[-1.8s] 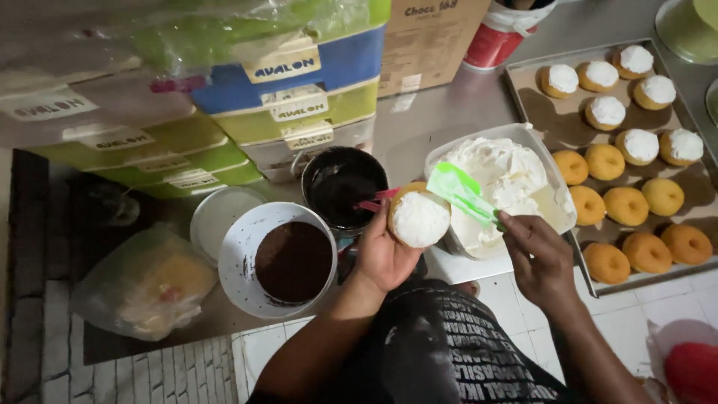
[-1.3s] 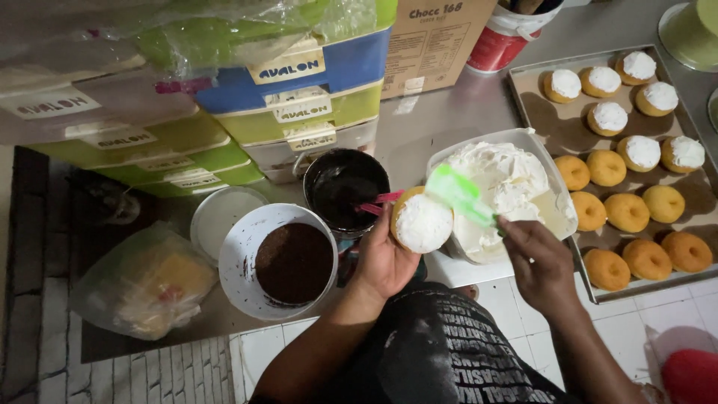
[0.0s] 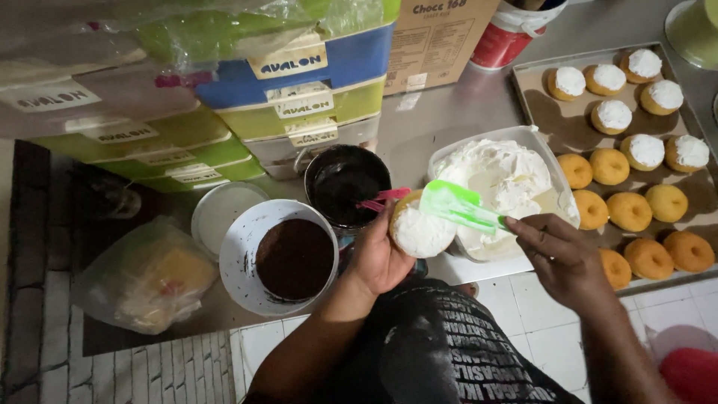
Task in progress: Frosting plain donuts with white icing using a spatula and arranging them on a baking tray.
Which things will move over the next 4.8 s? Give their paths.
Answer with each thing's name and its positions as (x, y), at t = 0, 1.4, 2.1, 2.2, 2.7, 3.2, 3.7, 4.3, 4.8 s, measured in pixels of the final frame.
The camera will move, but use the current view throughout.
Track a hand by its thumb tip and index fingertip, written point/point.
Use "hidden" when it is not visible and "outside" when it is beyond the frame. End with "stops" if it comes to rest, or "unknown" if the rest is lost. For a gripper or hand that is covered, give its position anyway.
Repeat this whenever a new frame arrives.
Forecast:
green spatula: (477, 215) (509, 228) stops
white-frosted donut: (422, 226) (424, 229) (491, 281) (497, 286) (545, 300) outside (670, 196) (703, 195) (705, 193)
pale yellow donut: (666, 203) (666, 203) (666, 203) (666, 203) (666, 203) (666, 203) (666, 203) (666, 203) (641, 203)
left hand: (388, 200)/(424, 189) (400, 218)/(423, 208) (490, 259)/(514, 259) (499, 265)/(511, 255) (525, 269)/(529, 240) (548, 242)/(540, 221) (591, 250)/(577, 228) (599, 240)/(598, 228) (565, 275)/(565, 263)
right hand: (521, 241)/(510, 222) (540, 269)/(530, 240) (582, 297)/(511, 270) (580, 302)/(522, 279) (624, 293)/(563, 281) outside outside/(697, 184) outside (652, 213)/(642, 178)

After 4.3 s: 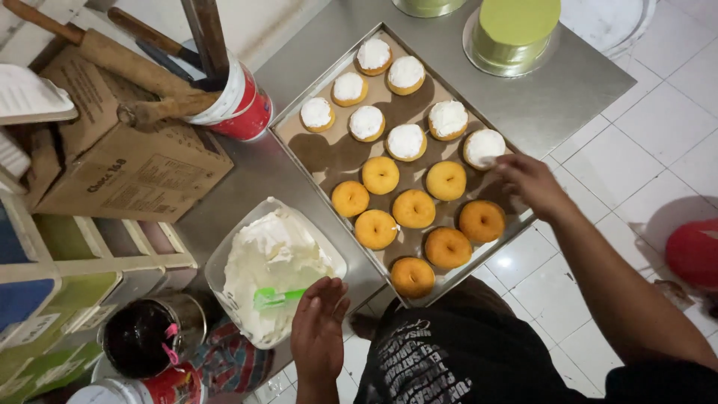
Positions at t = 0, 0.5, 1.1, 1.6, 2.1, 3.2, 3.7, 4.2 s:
green spatula: (286, 296) (286, 296) (286, 296) (286, 296) (289, 290) (261, 325) (215, 376) (249, 330)
pale yellow donut: (445, 181) (446, 180) (452, 191) (317, 333) outside (228, 373) (212, 349) (180, 362)
left hand: (316, 300)/(326, 281) (318, 337)/(324, 319) (312, 332)/(324, 317) (252, 338)/(289, 319) (172, 393)/(200, 387) (199, 365)/(222, 354) (180, 344)/(213, 324) (150, 366)/(175, 341)
right hand: (499, 166)/(493, 165) (451, 189)/(437, 154) (450, 197)/(460, 169) (318, 328)/(315, 297) (313, 303)/(305, 283) (273, 328)/(279, 318) (260, 386)/(223, 385) (289, 346)/(262, 333)

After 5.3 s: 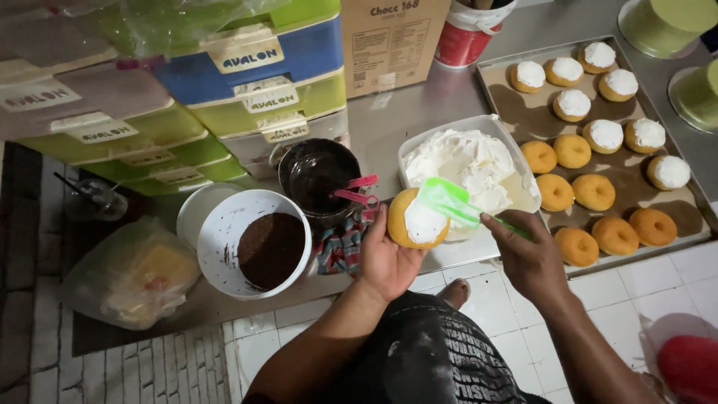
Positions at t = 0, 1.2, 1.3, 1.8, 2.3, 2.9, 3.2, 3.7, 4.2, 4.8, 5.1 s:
green spatula: (469, 212) (457, 204) (468, 194) (477, 209) (464, 208) (451, 224) (479, 214) (467, 210) (468, 199) (449, 214) (482, 206)
pale yellow donut: (417, 219) (417, 219) (414, 216) (403, 210) (405, 212) (399, 209) (403, 207) (409, 212) (401, 207) (404, 200) (388, 195)
left hand: (382, 201)/(415, 194) (382, 203)/(411, 190) (377, 203)/(409, 190) (366, 197)/(400, 188) (368, 195)/(403, 185) (365, 202)/(392, 190) (363, 202)/(393, 188) (372, 203)/(399, 185) (366, 206)/(392, 188) (366, 205)/(391, 184) (353, 202)/(376, 182)
right hand: (501, 232)/(483, 216) (492, 228)/(476, 211) (501, 223)/(486, 203) (505, 234)/(493, 212) (496, 232)/(482, 212) (485, 245)/(467, 230) (511, 242)/(498, 221) (498, 238)/(487, 217) (501, 229)/(489, 206) (482, 237)/(469, 222) (510, 241)/(510, 214)

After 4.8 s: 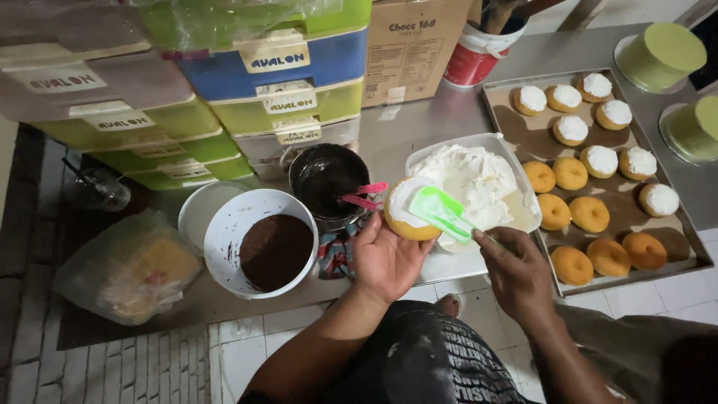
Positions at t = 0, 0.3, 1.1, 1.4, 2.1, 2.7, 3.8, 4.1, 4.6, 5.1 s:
green spatula: (458, 224) (487, 220) (482, 238) (483, 243) (484, 229) (458, 230) (472, 222) (476, 216) (430, 244) (467, 216)
pale yellow donut: (414, 209) (398, 203) (400, 216) (407, 216) (402, 216) (414, 203) (416, 210) (414, 210) (411, 194) (411, 203)
left hand: (376, 211)/(401, 192) (364, 208)/(387, 189) (366, 213)/(390, 200) (373, 211)/(395, 198) (368, 212)/(390, 198) (382, 208)/(407, 191) (381, 216)/(408, 194) (379, 215)/(404, 192) stops
right hand: (488, 249)/(477, 233) (513, 256)/(514, 229) (506, 251)/(495, 241) (508, 252)/(502, 246) (511, 245)/(503, 248) (493, 262)/(485, 244) (490, 270)/(492, 238) (494, 265)/(496, 237) (460, 275)/(451, 257) (489, 258)/(486, 236)

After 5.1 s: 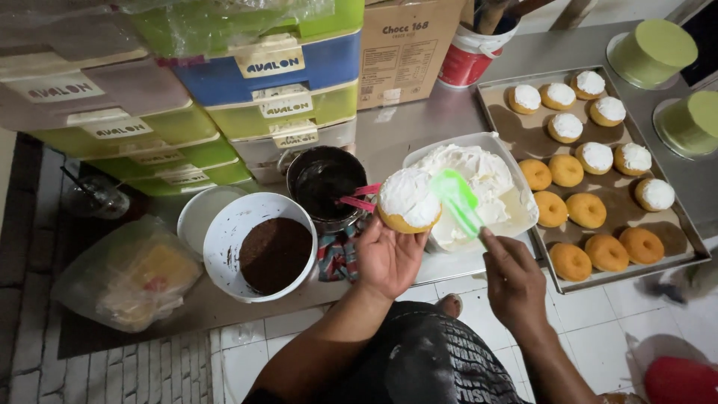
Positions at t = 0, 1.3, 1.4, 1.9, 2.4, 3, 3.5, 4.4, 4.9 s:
green spatula: (464, 213) (488, 226) (473, 226) (472, 232) (457, 222) (456, 231) (512, 223) (495, 234) (495, 234)
pale yellow donut: (408, 201) (401, 197) (406, 196) (403, 196) (404, 202) (402, 210) (391, 204) (527, 282) (696, 260)
left hand: (378, 211)/(403, 187) (367, 197)/(390, 180) (377, 200)/(396, 180) (340, 201)/(395, 174) (346, 205)/(399, 178) (345, 204)/(406, 181) (338, 200)/(388, 177) (497, 267)/(510, 233) (527, 224)/(515, 202)
right hand: (487, 254)/(484, 232) (513, 262)/(512, 244) (497, 264)/(495, 244) (497, 264)/(495, 246) (475, 259)/(475, 237) (470, 268)/(473, 247) (526, 253)/(525, 233) (593, 288)/(540, 267) outside/(706, 250)

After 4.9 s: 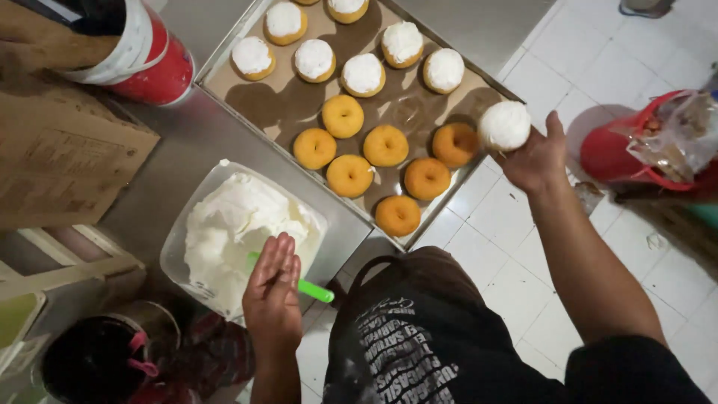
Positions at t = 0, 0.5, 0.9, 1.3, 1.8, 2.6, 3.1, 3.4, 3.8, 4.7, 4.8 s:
pale yellow donut: (504, 127) (488, 107) (476, 96) stops
golden plain donut: (385, 146) (385, 146) (385, 146) (385, 146) (403, 116) stops
red and blue checked cloth: (215, 350) (215, 350) (215, 350) (215, 350) (215, 350) (215, 350) (215, 350) (215, 350) (223, 322) outside (309, 396)
left hand: (289, 269)/(274, 242) (313, 264)/(296, 238) (331, 255)/(317, 230) (338, 284)/(325, 260) (322, 321)/(306, 299) (308, 317)/(293, 295) (316, 305)/(302, 284) (241, 370)/(215, 373) (257, 335)/(233, 327) outside outside/(262, 403)
right hand: (554, 114)/(508, 109) (534, 84)/(498, 96) (528, 88)/(500, 104) (394, 184)/(389, 133) (403, 144)/(400, 90) (396, 166)/(386, 169) (430, 158)/(412, 160) (421, 207)/(410, 199) (431, 265)/(409, 246) outside outside

